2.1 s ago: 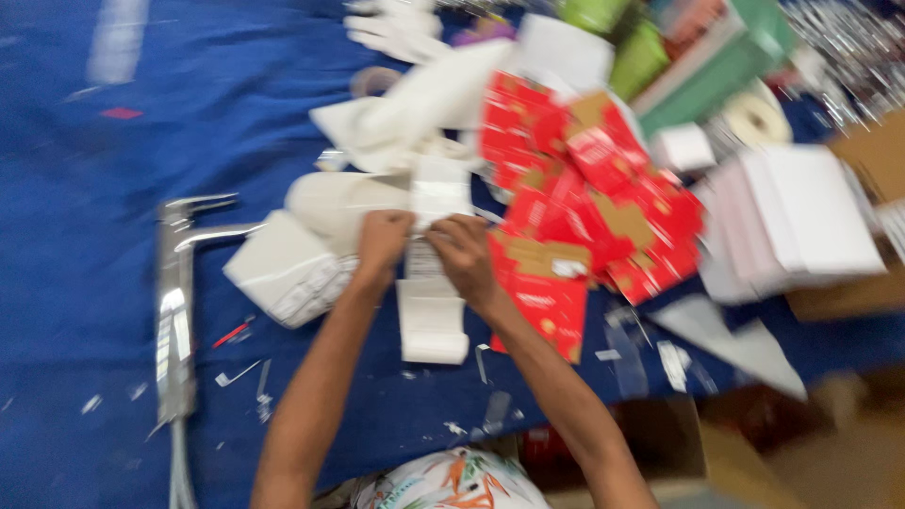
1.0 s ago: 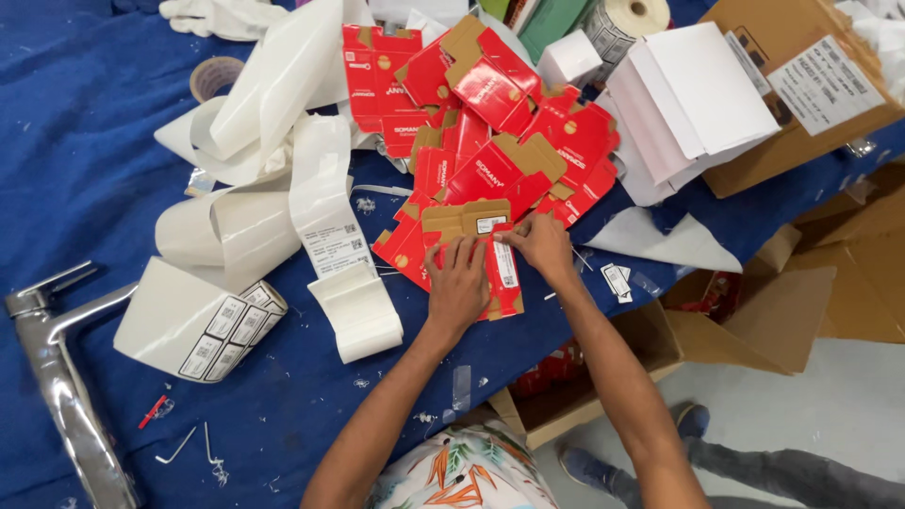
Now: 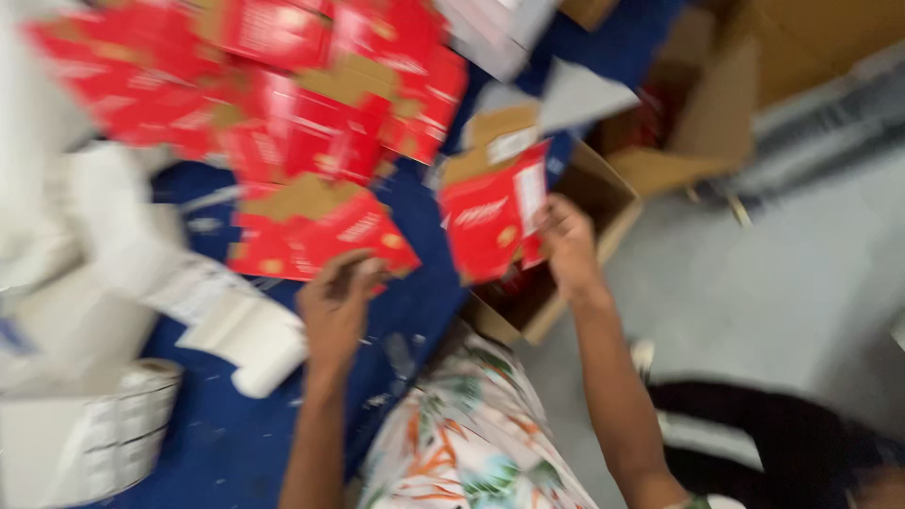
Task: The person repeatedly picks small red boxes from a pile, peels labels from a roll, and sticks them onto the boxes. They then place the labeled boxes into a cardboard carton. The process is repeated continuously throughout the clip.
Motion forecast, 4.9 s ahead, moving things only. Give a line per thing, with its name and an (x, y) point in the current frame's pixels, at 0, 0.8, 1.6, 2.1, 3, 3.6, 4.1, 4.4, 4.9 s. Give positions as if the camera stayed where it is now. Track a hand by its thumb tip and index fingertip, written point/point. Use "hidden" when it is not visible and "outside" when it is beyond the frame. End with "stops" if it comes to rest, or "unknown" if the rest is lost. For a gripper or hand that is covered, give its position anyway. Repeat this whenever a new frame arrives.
white strip of QR code labels: (191, 290) (191, 290) (152, 315) (157, 290) (137, 304) (126, 318) (93, 322) stops
left hand: (369, 262)/(368, 249) (258, 357)/(256, 350) (119, 304)/(83, 303) (107, 256)/(127, 252) (95, 267)/(120, 263) (91, 262)/(114, 255) (253, 237)/(240, 212) (288, 229)/(278, 213) (284, 231)/(273, 214)
right hand: (530, 212)/(526, 212) (447, 337)/(445, 334) (143, 297)/(132, 287) (120, 287)/(91, 276) (110, 298)/(76, 289) (101, 328)/(80, 330) (292, 242)/(302, 213) (300, 243)/(317, 219) (335, 290)/(318, 215)

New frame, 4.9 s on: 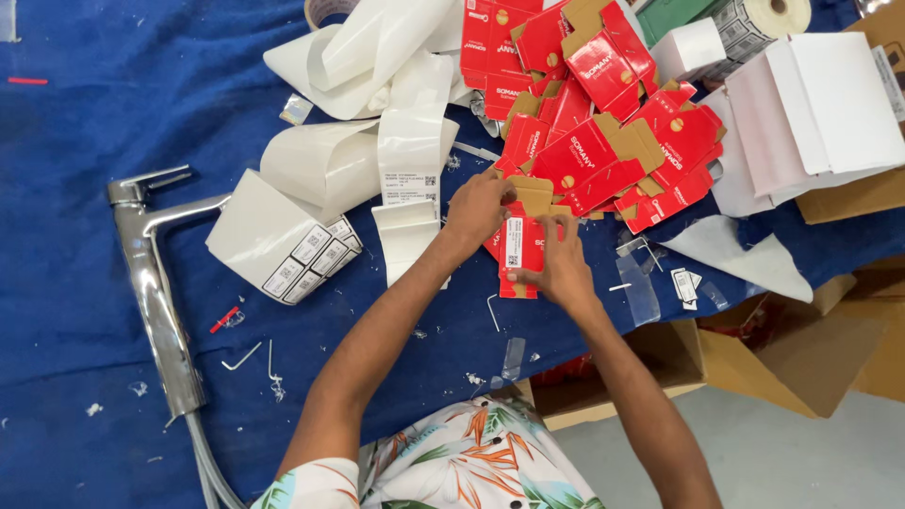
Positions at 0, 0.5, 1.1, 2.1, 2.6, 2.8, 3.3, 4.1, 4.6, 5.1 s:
flat red box: (534, 240) (550, 234) (550, 234) (484, 247) (517, 251) (520, 250) (529, 246) (562, 332) hidden hidden
roll of black-bordered barcode labels: (287, 243) (291, 229) (277, 248) (260, 249) (250, 250) stops
long white QR sticker: (515, 242) (524, 228) (524, 228) hidden hidden hidden hidden (544, 335) hidden hidden
small barcode sticker: hidden hidden hidden (615, 287) (564, 201) (518, 205) (512, 210) (590, 297) hidden hidden
left hand: (509, 213)/(512, 196) (312, 247)/(294, 238) (259, 254)/(283, 259) (508, 231)/(487, 197) (521, 239)/(508, 212) (515, 242)/(510, 227) (519, 246)/(514, 233) (578, 301)/(585, 284) (424, 277)/(423, 265) (362, 297)/(354, 288)
right hand: (511, 279)/(541, 218) (453, 253)/(462, 232) (290, 280)/(265, 272) (616, 293)/(622, 277) (569, 206)/(571, 190) (515, 205)/(522, 189) (519, 211)/(525, 168) (633, 372)/(623, 357) (570, 372)/(564, 381) (465, 256)/(506, 205)

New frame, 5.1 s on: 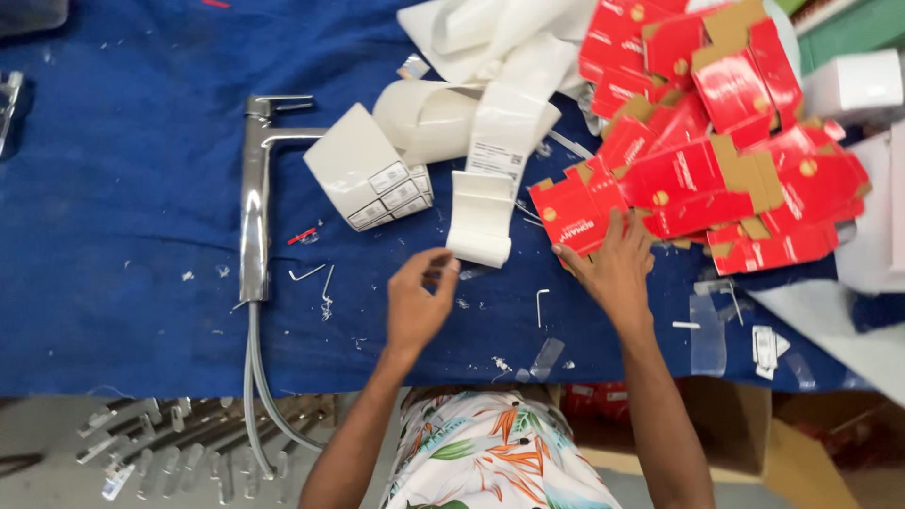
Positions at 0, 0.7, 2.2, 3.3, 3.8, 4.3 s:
flat red box: (580, 208) (556, 266) (482, 307) (542, 281) (536, 282) (534, 288)
roll of black-bordered barcode labels: (372, 173) (372, 173) (333, 176) (346, 169) stops
small barcode sticker: hidden hidden hidden (502, 167) (459, 207) (448, 212)
left hand: (454, 261)/(448, 252) (532, 279)/(526, 268) (322, 173)/(336, 165) (548, 287)/(528, 250) (535, 288)/(527, 277) (516, 272)/(523, 258)
right hand: (554, 252)/(608, 212) (606, 291)/(599, 246) (339, 200)/(328, 184) (572, 219)/(576, 197) (519, 250)/(540, 215) (576, 257)/(591, 220)

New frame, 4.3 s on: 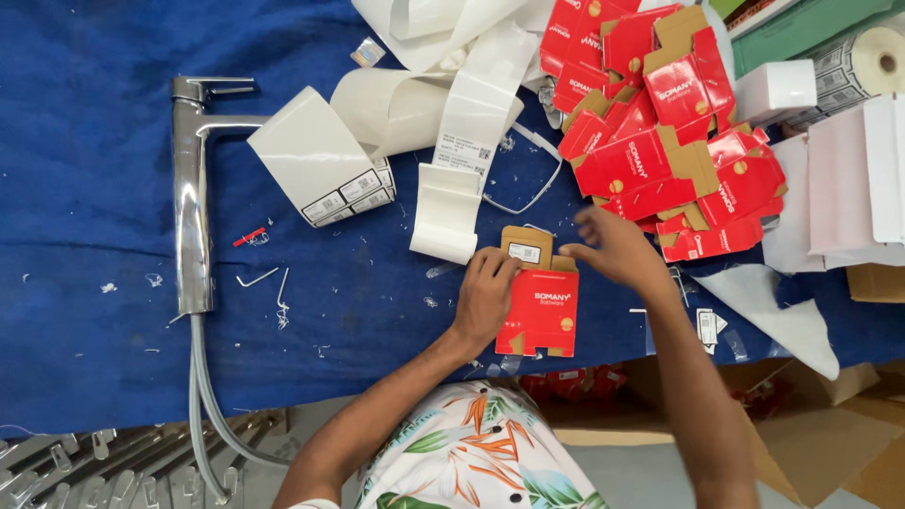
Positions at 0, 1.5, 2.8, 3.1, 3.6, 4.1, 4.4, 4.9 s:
flat red box: (537, 294) (549, 262) (565, 271) (576, 275) (693, 401) (663, 423) hidden hidden
flat red box: (643, 173) (643, 173) (643, 173) (643, 173) (643, 173) (643, 173) (643, 173) (660, 185)
flat red box: (711, 238) (711, 238) (711, 238) (711, 238) (711, 238) (711, 238) (711, 238) (719, 265)
white strip of QR code labels: (461, 156) (461, 137) (477, 153) stops
small barcode sticker: (525, 253) (525, 253) hidden (582, 230) (722, 361) hidden hidden hidden
long white QR sticker: hidden hidden (542, 268) (544, 276) (660, 392) (666, 409) hidden hidden
left hand: (511, 275)/(518, 261) (455, 107)/(456, 119) (542, 233)/(547, 228) (552, 239)/(556, 233) (628, 332)/(634, 312) (591, 333)/(591, 314) (573, 238)/(570, 213) (645, 196)/(628, 149)
right hand: (565, 258)/(578, 221) (456, 132)/(460, 116) (535, 276)/(570, 240) (551, 326)/(610, 279) (703, 434)/(707, 415) (661, 445)/(669, 458) (710, 313)/(707, 309) (738, 260)/(738, 263)

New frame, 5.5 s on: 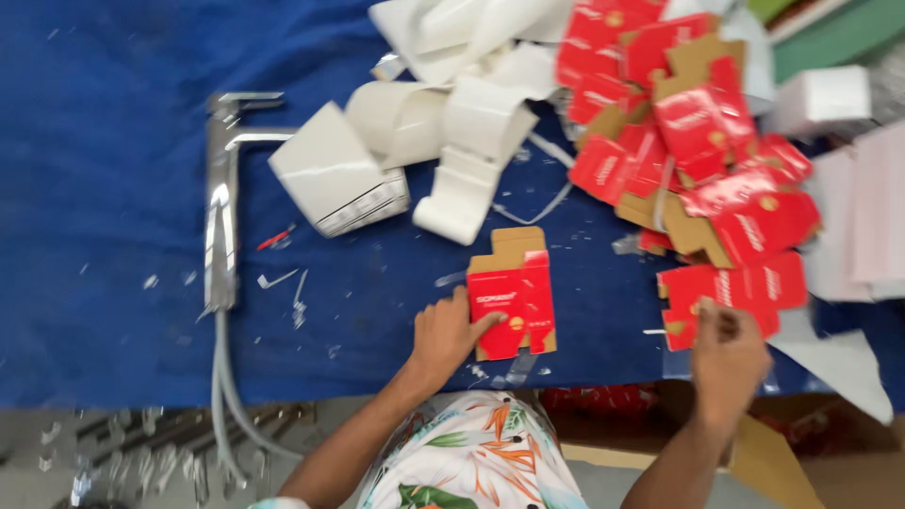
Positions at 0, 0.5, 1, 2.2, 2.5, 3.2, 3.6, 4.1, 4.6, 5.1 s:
white strip of QR code labels: (485, 160) (477, 156) (480, 147) (497, 157) (502, 144) stops
roll of black-bordered barcode labels: (342, 175) (342, 175) (342, 175) (342, 175) (342, 175) (342, 175) (342, 175) (366, 178) (354, 168) (354, 168)
long white QR sticker: hidden hidden hidden (561, 247) (544, 295) (535, 293) (526, 297) (513, 302) (525, 299) (536, 296)
small barcode sticker: hidden hidden hidden hidden hidden hidden hidden hidden (443, 247) (571, 237)
left hand: (494, 309)/(464, 298) (464, 121)/(449, 103) (474, 103)/(473, 103) (483, 123)/(463, 103) (516, 293)/(522, 272) (508, 288)/(513, 264) (350, 211)/(324, 204) (347, 202)/(355, 226) (323, 199)/(304, 190) (553, 291)/(527, 244)
right hand: (700, 299)/(710, 313) (495, 130)/(520, 131) (494, 129)/(504, 109) (570, 236)/(591, 207) (545, 287)/(559, 275) (542, 332)/(568, 294) (440, 255)/(447, 235) (361, 233)/(349, 220) (456, 250)/(458, 240) (574, 235)/(578, 236)

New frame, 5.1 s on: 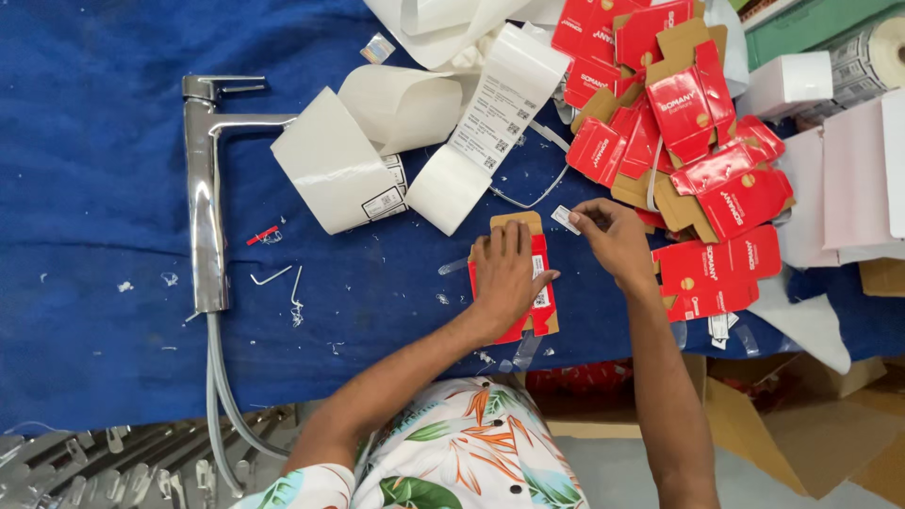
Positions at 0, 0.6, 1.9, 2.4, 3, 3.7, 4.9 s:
flat red box: (714, 273) (714, 273) (714, 273) (776, 329) (519, 277) (527, 254) (565, 256)
white strip of QR code labels: (489, 127) (489, 127) (489, 127) (489, 127) (473, 116) (455, 118) (475, 123)
small barcode sticker: (567, 219) (507, 243) hidden hidden hidden hidden hidden
left hand: (554, 275)/(524, 230) (539, 279)/(537, 267) (561, 259)/(562, 254) (483, 252)/(482, 245) (465, 94)/(445, 54) (462, 50)/(459, 66) (555, 251)/(567, 217)
right hand: (571, 217)/(572, 218) (506, 239)/(523, 226) (730, 344)/(726, 349) (747, 335)/(790, 321) (488, 213)/(510, 187) (452, 86)/(457, 69) (596, 240)/(606, 230)

